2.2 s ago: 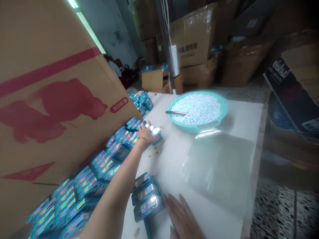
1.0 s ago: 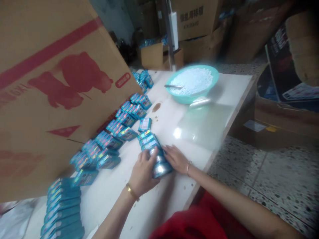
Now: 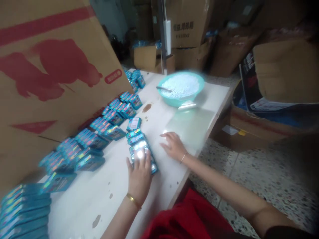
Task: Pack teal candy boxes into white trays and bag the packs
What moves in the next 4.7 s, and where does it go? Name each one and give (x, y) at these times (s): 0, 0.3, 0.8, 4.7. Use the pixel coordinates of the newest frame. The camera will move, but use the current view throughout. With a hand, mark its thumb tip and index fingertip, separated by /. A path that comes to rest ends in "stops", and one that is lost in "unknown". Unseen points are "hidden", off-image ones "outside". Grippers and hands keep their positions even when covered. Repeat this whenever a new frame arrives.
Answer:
clear plastic bag: hidden (188, 124) (187, 123) (167, 164)
left hand: (151, 170)/(150, 152) (144, 169)/(142, 151) (175, 182)/(178, 167) (173, 168)/(175, 157)
right hand: (163, 143)/(162, 137) (181, 130)/(183, 130) (181, 128)/(182, 130) (171, 176)/(162, 165)

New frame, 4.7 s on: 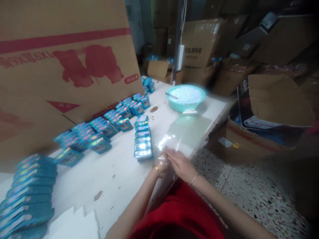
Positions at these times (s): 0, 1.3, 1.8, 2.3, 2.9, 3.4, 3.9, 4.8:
bunch of teal candy boxes: (143, 149) (140, 158) (135, 182) (127, 217) (137, 198) (131, 199) stops
teal tray of candy boxes: (143, 142) (140, 149) (137, 169) (132, 197) (141, 181) (133, 182) stops
clear plastic bag: (168, 151) (162, 141) (154, 153) (155, 146) (153, 141) (151, 141) (148, 139) (139, 140)
left hand: (172, 158)/(174, 150) (136, 142)/(139, 143) unknown
right hand: (171, 159)/(164, 151) (158, 150)/(152, 146) (151, 168)/(150, 167) (149, 156)/(146, 158) (154, 150)/(148, 150) (158, 153)/(156, 152) (157, 151)/(157, 155) (147, 154)/(149, 158)

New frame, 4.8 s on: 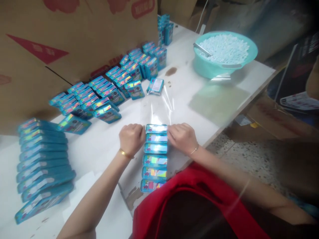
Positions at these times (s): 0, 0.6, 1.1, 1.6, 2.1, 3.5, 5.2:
bunch of teal candy boxes: (155, 174) (155, 174) (155, 174) (152, 194) (142, 166) (142, 156) outside
teal tray of candy boxes: (155, 158) (155, 158) (155, 158) (147, 186) (134, 163) (127, 156) hidden
clear plastic bag: (159, 110) (156, 115) (150, 132) (142, 172) (139, 162) (131, 154) hidden
left hand: (144, 127)/(140, 136) (142, 137)/(141, 143) (136, 158)/(137, 161) unknown
right hand: (169, 128)/(170, 133) (170, 137)/(171, 139) (165, 154)/(167, 155) (170, 181)/(174, 180) (159, 170)/(160, 148) (154, 162)/(154, 164) outside

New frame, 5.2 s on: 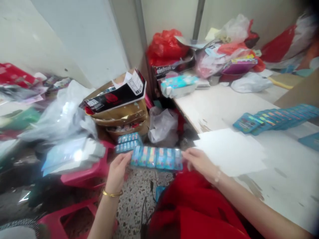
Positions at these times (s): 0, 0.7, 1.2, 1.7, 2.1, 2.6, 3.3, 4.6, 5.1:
bunch of teal candy boxes: (169, 159) (144, 163) (137, 159) hidden hidden hidden hidden hidden hidden
teal tray of candy boxes: (157, 159) (138, 159) (131, 157) (131, 157) hidden hidden hidden hidden hidden
clear plastic bag: (156, 158) (138, 159) (131, 157) (131, 157) hidden hidden hidden hidden hidden
white and teal cardboard tray blank: hidden hidden hidden hidden (223, 143) (227, 146) (229, 145) (227, 146) (238, 147)
right hand: (182, 151)/(186, 160) (146, 161)/(148, 161) (142, 166)/(142, 166) (150, 155)/(148, 157) (226, 167)/(237, 159) (199, 155)/(212, 148) (210, 153)/(211, 153) (201, 155)/(209, 150) (228, 166)/(222, 157)

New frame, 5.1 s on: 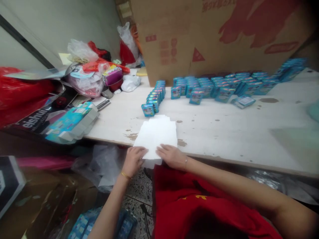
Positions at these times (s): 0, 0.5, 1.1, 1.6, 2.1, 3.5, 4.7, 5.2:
white and teal cardboard tray blank: (157, 137) (199, 132) (206, 131) (205, 128) (203, 127) (206, 129) (173, 126) (172, 126)
left hand: (143, 158)/(150, 151) (188, 155)/(196, 151) (200, 156)/(203, 153) (203, 143)/(198, 150) (201, 140)/(197, 129) (202, 151)/(197, 149) (175, 136)/(168, 140) (171, 131)/(165, 136)
right hand: (164, 156)/(157, 153) (214, 159)/(203, 152) (221, 156)/(212, 152) (214, 144)/(213, 149) (208, 142)/(209, 131) (209, 151)/(208, 152) (177, 146)/(180, 130) (179, 149)/(172, 142)

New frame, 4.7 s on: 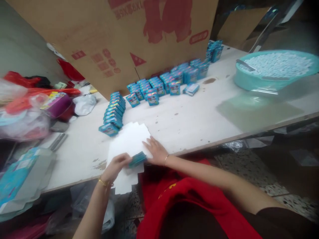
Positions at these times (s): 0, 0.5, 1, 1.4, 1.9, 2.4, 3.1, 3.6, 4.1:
white and teal cardboard tray blank: (133, 144) (133, 144) (161, 133) (185, 123) (189, 128) (188, 126) (188, 123) (186, 120) (182, 120)
white cardboard tray blank: hidden hidden (138, 152) (135, 146) stops
left hand: (133, 158)/(129, 163) (132, 151)/(130, 157) unknown
right hand: (146, 160)/(144, 143) (148, 163)/(138, 160) (145, 173)/(146, 171) (214, 150)/(214, 143) (207, 144)/(203, 144) (206, 145)/(199, 143) (204, 147)/(195, 141) (198, 141)/(189, 136) (194, 141)/(187, 134)

